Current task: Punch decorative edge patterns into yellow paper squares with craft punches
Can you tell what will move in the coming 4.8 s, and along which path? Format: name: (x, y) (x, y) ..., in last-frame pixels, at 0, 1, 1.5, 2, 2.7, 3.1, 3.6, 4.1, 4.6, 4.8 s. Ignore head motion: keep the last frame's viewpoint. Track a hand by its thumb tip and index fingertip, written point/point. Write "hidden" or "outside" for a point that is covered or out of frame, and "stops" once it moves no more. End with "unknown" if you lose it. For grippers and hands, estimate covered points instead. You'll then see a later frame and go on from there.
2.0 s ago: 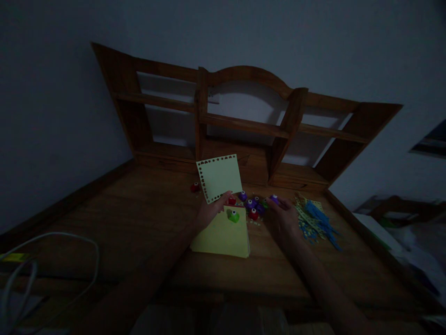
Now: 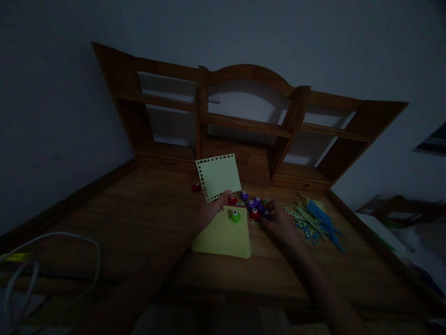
yellow paper square with punched edges: (219, 177) (224, 180) (225, 181) (226, 182) (227, 182) (214, 174) (221, 178) (228, 179) stops
purple craft punch: (244, 196) (244, 196) (244, 196) (244, 196) (244, 196) (244, 196) (244, 196) (244, 196) (250, 193) (253, 192)
left hand: (229, 192)/(230, 199) (235, 198)/(233, 198) (236, 200)/(234, 196) (237, 199)/(234, 201) (236, 199)/(234, 204) (224, 186)/(226, 195) (229, 191)/(230, 199) (233, 195)/(231, 203) stops
right hand: (263, 216)/(266, 208) (268, 205)/(272, 195) (266, 206)/(271, 195) (264, 211)/(264, 203) (265, 214)/(261, 206) (263, 214)/(258, 209) (262, 213)/(257, 209) (263, 210)/(258, 207) (245, 197)/(248, 197) (243, 198)/(246, 197)

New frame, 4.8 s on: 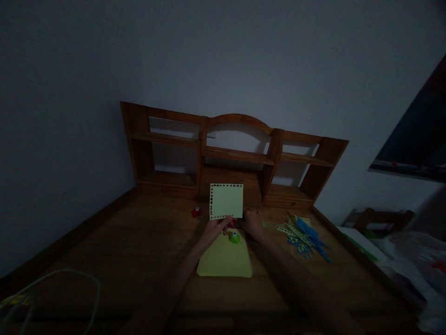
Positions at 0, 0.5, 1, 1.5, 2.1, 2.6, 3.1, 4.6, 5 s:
yellow paper square with punched edges: (226, 201) (224, 199) (221, 199) (224, 201) (227, 203) (225, 204) (229, 206) (229, 209) (217, 200)
purple craft punch: (250, 213) (255, 209) (238, 222) (237, 220) (238, 221) (239, 220) (242, 220) (243, 223) (237, 225)
left hand: (231, 217)/(229, 225) (227, 212)/(225, 226) (225, 211)/(228, 224) unknown
right hand: (240, 220)/(242, 219) (251, 212)/(255, 207) (234, 228)/(237, 218) (238, 225)/(240, 217) (238, 225)/(241, 218) (238, 226)/(242, 217) (241, 224)/(242, 217) (242, 225)/(242, 222) (236, 230)/(236, 222)

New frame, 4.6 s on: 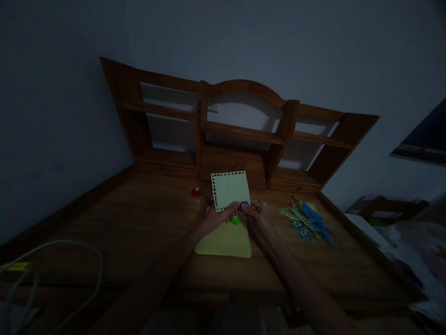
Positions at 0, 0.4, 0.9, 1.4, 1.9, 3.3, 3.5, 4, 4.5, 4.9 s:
yellow paper square with punched edges: (230, 190) (217, 180) (213, 179) (221, 182) (222, 183) (227, 188) (230, 191) (212, 179) stops
left hand: (238, 204)/(236, 210) (224, 191)/(222, 192) (224, 192)/(219, 197) (231, 196)/(226, 201) (232, 198)/(229, 201) (236, 205)/(232, 203) (239, 206)/(235, 203) (224, 192)/(222, 200) stops
right hand: (243, 207)/(243, 204) (236, 212)/(237, 203) (238, 209)/(236, 205) (238, 210)/(239, 200) (239, 209)/(241, 200) (243, 206)/(244, 201) (244, 206)/(245, 203) (239, 208)/(240, 201) (252, 197)/(246, 201) (252, 196)/(246, 203)

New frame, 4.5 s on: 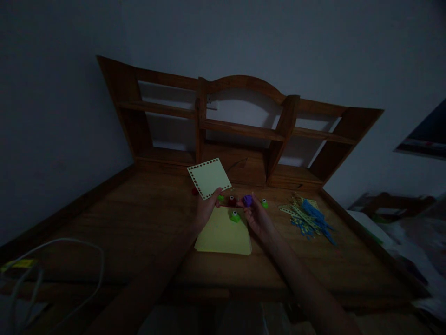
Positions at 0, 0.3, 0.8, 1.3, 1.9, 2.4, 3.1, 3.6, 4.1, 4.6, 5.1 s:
purple craft punch: (247, 200) (248, 201) (247, 210) (248, 208) (246, 209) (245, 209) (244, 210) (244, 210) stops
right hand: (252, 194)/(246, 199) (252, 194)/(246, 200) (245, 202)/(247, 213) (250, 199)/(248, 211) (249, 199)/(246, 209) (248, 200)/(247, 210) (247, 201)/(246, 209) (246, 201)/(244, 208) stops

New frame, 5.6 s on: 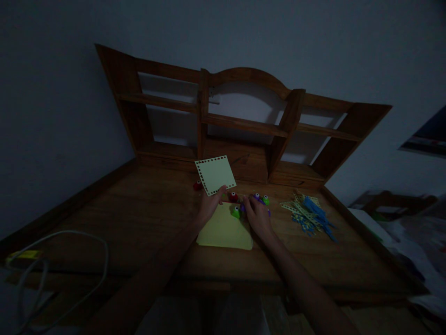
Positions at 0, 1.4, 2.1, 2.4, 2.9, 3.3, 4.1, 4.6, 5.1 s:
yellow paper square with punched edges: (215, 175) hidden (216, 175) (216, 175) (221, 176) (225, 178) (235, 183) (237, 175) (223, 169)
purple craft punch: (243, 207) (244, 207) (243, 207) (243, 207) (248, 195) (245, 194) (249, 195) (254, 189) (247, 194)
right hand: (246, 198)/(244, 206) (246, 198)/(244, 206) (246, 198)/(244, 208) (246, 197)/(243, 206) (247, 197)/(246, 193) (245, 199)/(247, 191) (255, 192)/(251, 192) (259, 192)/(258, 188) (247, 198)/(249, 190)

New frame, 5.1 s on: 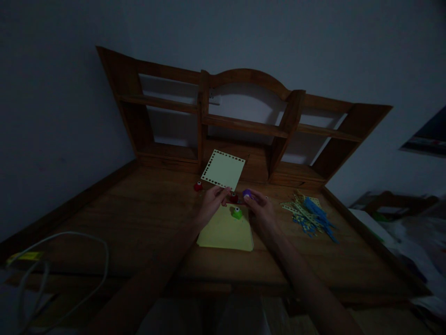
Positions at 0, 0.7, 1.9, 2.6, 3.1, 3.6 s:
yellow paper square with punched edges: (224, 170) (233, 171) (233, 172) (238, 176) stops
purple craft punch: (247, 195) (243, 197) (242, 197) stops
left hand: (230, 189)/(229, 193) (236, 192)/(234, 195) (237, 193)/(233, 200) (238, 196)/(236, 200) stops
right hand: (248, 199)/(249, 191) (242, 203)/(245, 193) (244, 201)/(244, 194) (244, 201)/(244, 196) stops

